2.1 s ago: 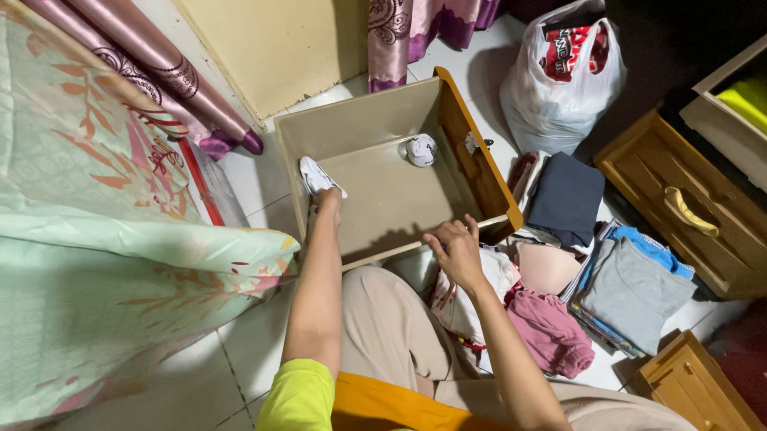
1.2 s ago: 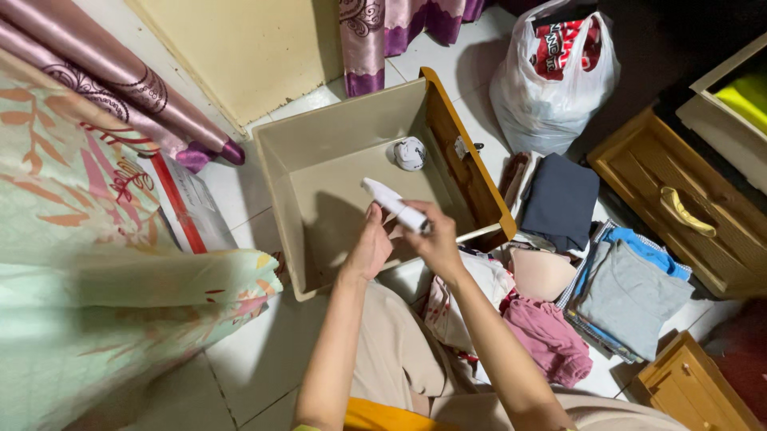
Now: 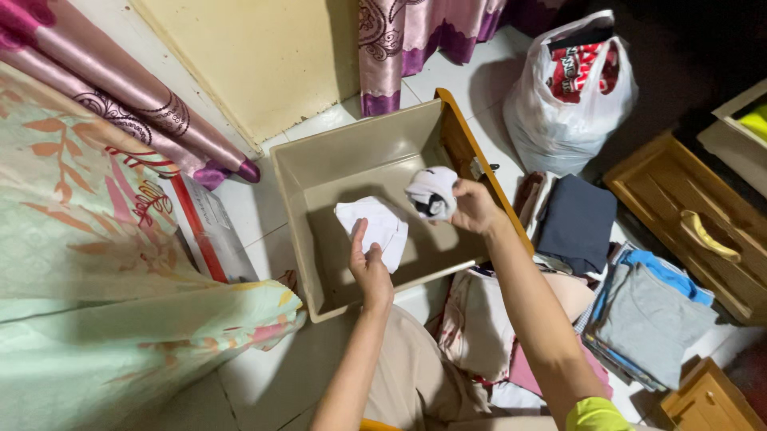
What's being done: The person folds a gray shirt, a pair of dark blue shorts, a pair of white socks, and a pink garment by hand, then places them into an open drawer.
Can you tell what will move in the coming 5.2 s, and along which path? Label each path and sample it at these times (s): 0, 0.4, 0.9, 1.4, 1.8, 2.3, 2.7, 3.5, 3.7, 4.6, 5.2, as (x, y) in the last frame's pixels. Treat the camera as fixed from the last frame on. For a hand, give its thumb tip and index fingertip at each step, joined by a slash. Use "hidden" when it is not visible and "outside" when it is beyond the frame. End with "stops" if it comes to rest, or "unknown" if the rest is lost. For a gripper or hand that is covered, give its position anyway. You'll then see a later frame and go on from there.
white folded cloth with black lettering: (374, 227) (476, 300) (520, 347) stops
white sock with black sole: (431, 194) (507, 375) (544, 400) outside outside outside outside outside outside outside outside
white sock with black sole: hidden hidden hidden hidden hidden (530, 370) (566, 380) (579, 404) stops
left hand: (376, 244)/(364, 217) (490, 376)/(479, 318) (509, 380)/(490, 344) (505, 397)/(519, 374) (490, 398)/(501, 380) (496, 385)/(506, 355) (468, 380)/(481, 338) (481, 363)/(482, 367) (482, 360)/(491, 364) (463, 349)/(472, 335) (372, 338)/(375, 317)
right hand: (454, 191)/(426, 179) (508, 356)/(490, 321) (523, 388)/(533, 360) (544, 383)/(534, 378) (534, 385)/(523, 384) (576, 384)/(542, 355) (553, 371)/(554, 363) (531, 401)/(524, 405) (525, 408)/(521, 415) (514, 429)/(513, 420) (567, 395)/(565, 395)

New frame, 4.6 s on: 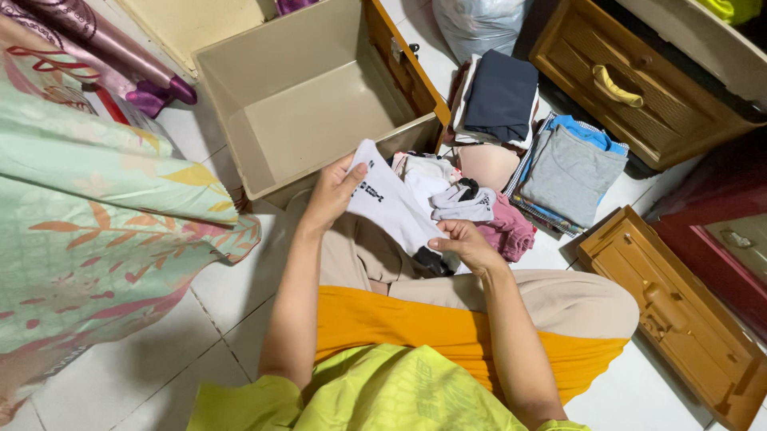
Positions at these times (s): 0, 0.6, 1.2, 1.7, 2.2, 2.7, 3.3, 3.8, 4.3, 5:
white sock with black sole: (393, 206) (385, 213) (389, 221) (383, 217) (379, 226) (382, 226) (362, 225) stops
white sock with black sole: (465, 201) (465, 201) (465, 201) (465, 201) (465, 201) (465, 201) (458, 230) (434, 198) (396, 223) (384, 223)
left hand: (365, 166)/(376, 159) (293, 184)/(296, 170) (308, 205)/(317, 200) (296, 202)/(302, 192) (304, 211)/(298, 208) (353, 206)/(345, 193) (441, 245)/(452, 211) (411, 189)/(409, 180) (323, 180)/(322, 173) (299, 195)/(305, 205)
right hand: (431, 245)/(430, 239) (475, 212)/(474, 213) (474, 205)/(470, 208) (472, 202)/(472, 201) (465, 209)/(461, 208) (476, 222)/(481, 200) (470, 217)/(456, 216) (455, 224)/(461, 207) (458, 239)/(458, 240) (456, 222)/(457, 204)

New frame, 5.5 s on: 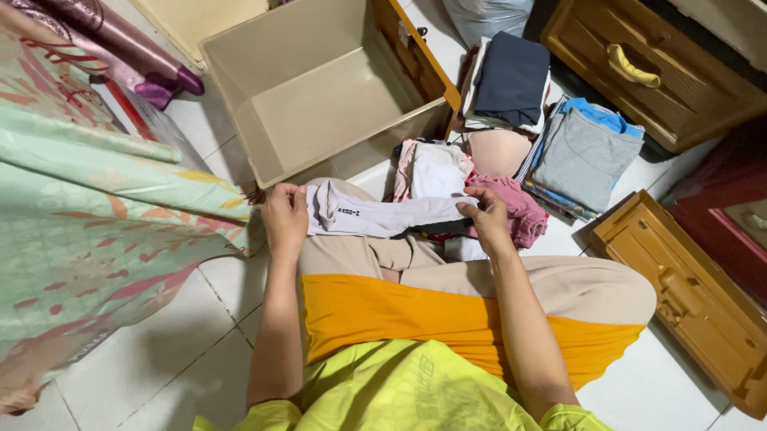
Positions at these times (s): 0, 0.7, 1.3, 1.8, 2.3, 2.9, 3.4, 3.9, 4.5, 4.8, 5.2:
white sock with black sole: (425, 226) (391, 215) (404, 213) (402, 215) (406, 219) (406, 220) (406, 221) (398, 223) (355, 228) (318, 218) (324, 223)
white sock with black sole: (386, 214) (390, 214) (401, 210) (399, 210) (401, 212) (404, 213) (406, 213) (405, 212) hidden hidden hidden
left hand: (307, 188)/(300, 195) (311, 203)/(303, 192) (392, 224)/(391, 216) (389, 220)/(385, 210) (388, 232)/(387, 220) (393, 225)/(391, 217) (396, 233)/(397, 209) (397, 234)/(397, 208) (372, 213)/(371, 201) (315, 191)/(326, 191) (347, 209)/(322, 189)
right hand: (461, 205)/(466, 191) (457, 210)/(462, 194) (450, 214)/(458, 205) (454, 209)/(461, 213) (476, 188)/(477, 191) (449, 221)/(461, 198) (448, 222)/(455, 215) (450, 211)/(460, 199) (388, 204)/(401, 179) (341, 226)/(351, 197) (376, 236)/(385, 216)

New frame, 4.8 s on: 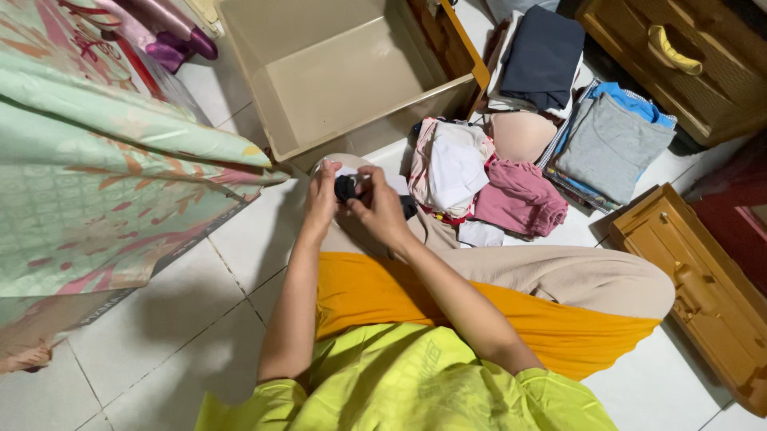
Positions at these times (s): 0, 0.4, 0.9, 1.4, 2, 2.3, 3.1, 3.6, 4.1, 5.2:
white sock with black sole: (350, 188) (371, 196) (369, 197) (370, 195) (375, 199) (389, 190) (435, 185) (443, 179) (440, 182) (443, 203)
left hand: (332, 165)/(341, 166) (363, 185)/(338, 164) (340, 180)/(331, 162) (343, 191)/(331, 176) (371, 207)/(360, 187) (396, 207)/(380, 190) (429, 198)/(418, 181) (431, 195)/(428, 178) (412, 183)/(421, 175) (416, 183)/(430, 179)
right hand: (357, 202)/(368, 174) (392, 215)/(402, 195) (397, 225)/(393, 213) (392, 200)/(413, 179) (391, 187)/(411, 187) (408, 182)/(417, 177) (441, 188)/(458, 166) (457, 192)/(455, 178) (455, 193)/(450, 172) (461, 217)/(450, 186)

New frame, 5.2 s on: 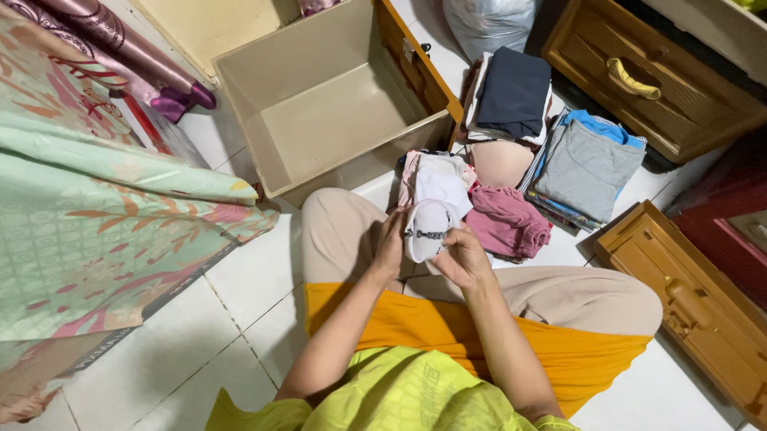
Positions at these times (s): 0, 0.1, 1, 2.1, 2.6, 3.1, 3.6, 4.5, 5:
white sock with black sole: (428, 230) (426, 228) (418, 218) (404, 217) (393, 217) (402, 222) (415, 213) (436, 222) (364, 89)
left hand: (401, 212)/(415, 208) (398, 212)/(407, 203) (426, 229)/(416, 203) (401, 216)/(395, 192) (398, 205)/(381, 195) (399, 194)/(400, 192) (405, 204)/(409, 192) (426, 214)/(423, 203) (343, 96)/(346, 91)
right hand: (444, 242)/(432, 213) (445, 238)/(431, 214) (444, 219)/(447, 216) (416, 234)/(423, 221) (408, 238)/(424, 209) (401, 248)/(415, 243) (417, 232)/(421, 210) (446, 206)/(441, 210) (493, 188)/(490, 184)

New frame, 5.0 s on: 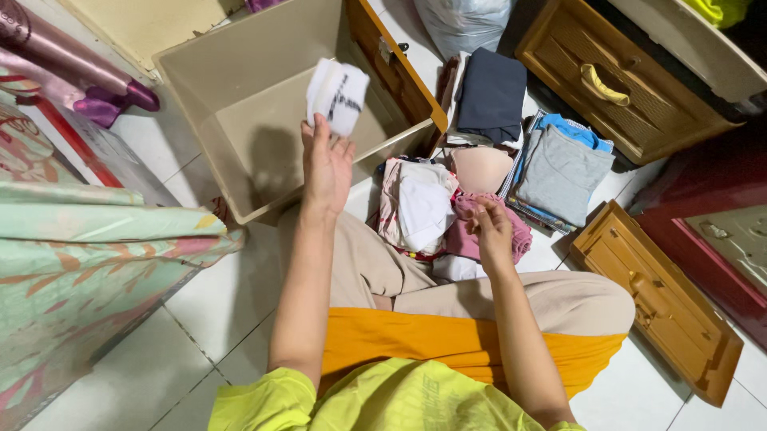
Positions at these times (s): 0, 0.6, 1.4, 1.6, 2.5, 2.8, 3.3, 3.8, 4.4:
white sock with black sole: (337, 96) (320, 86) stops
stack of pink and plaid garments: (482, 231) (482, 231) (482, 243) (481, 242) (527, 227) (492, 228) (437, 234) (366, 146) (337, 89)
left hand: (321, 122)/(322, 112) (428, 210)/(385, 185) (423, 214)/(380, 194) (422, 214)/(381, 195) (427, 211)/(412, 193) (403, 211)/(454, 206) (426, 244)/(421, 210) (355, 155)/(357, 137) (331, 93)/(321, 84)
right hand: (479, 209)/(475, 203) (494, 219)/(504, 212) (481, 247)/(505, 217) (479, 245)/(502, 213) (535, 234)/(538, 200) (511, 224)/(501, 202) (459, 214)/(455, 201) (378, 156)/(406, 111) (340, 81)/(355, 52)

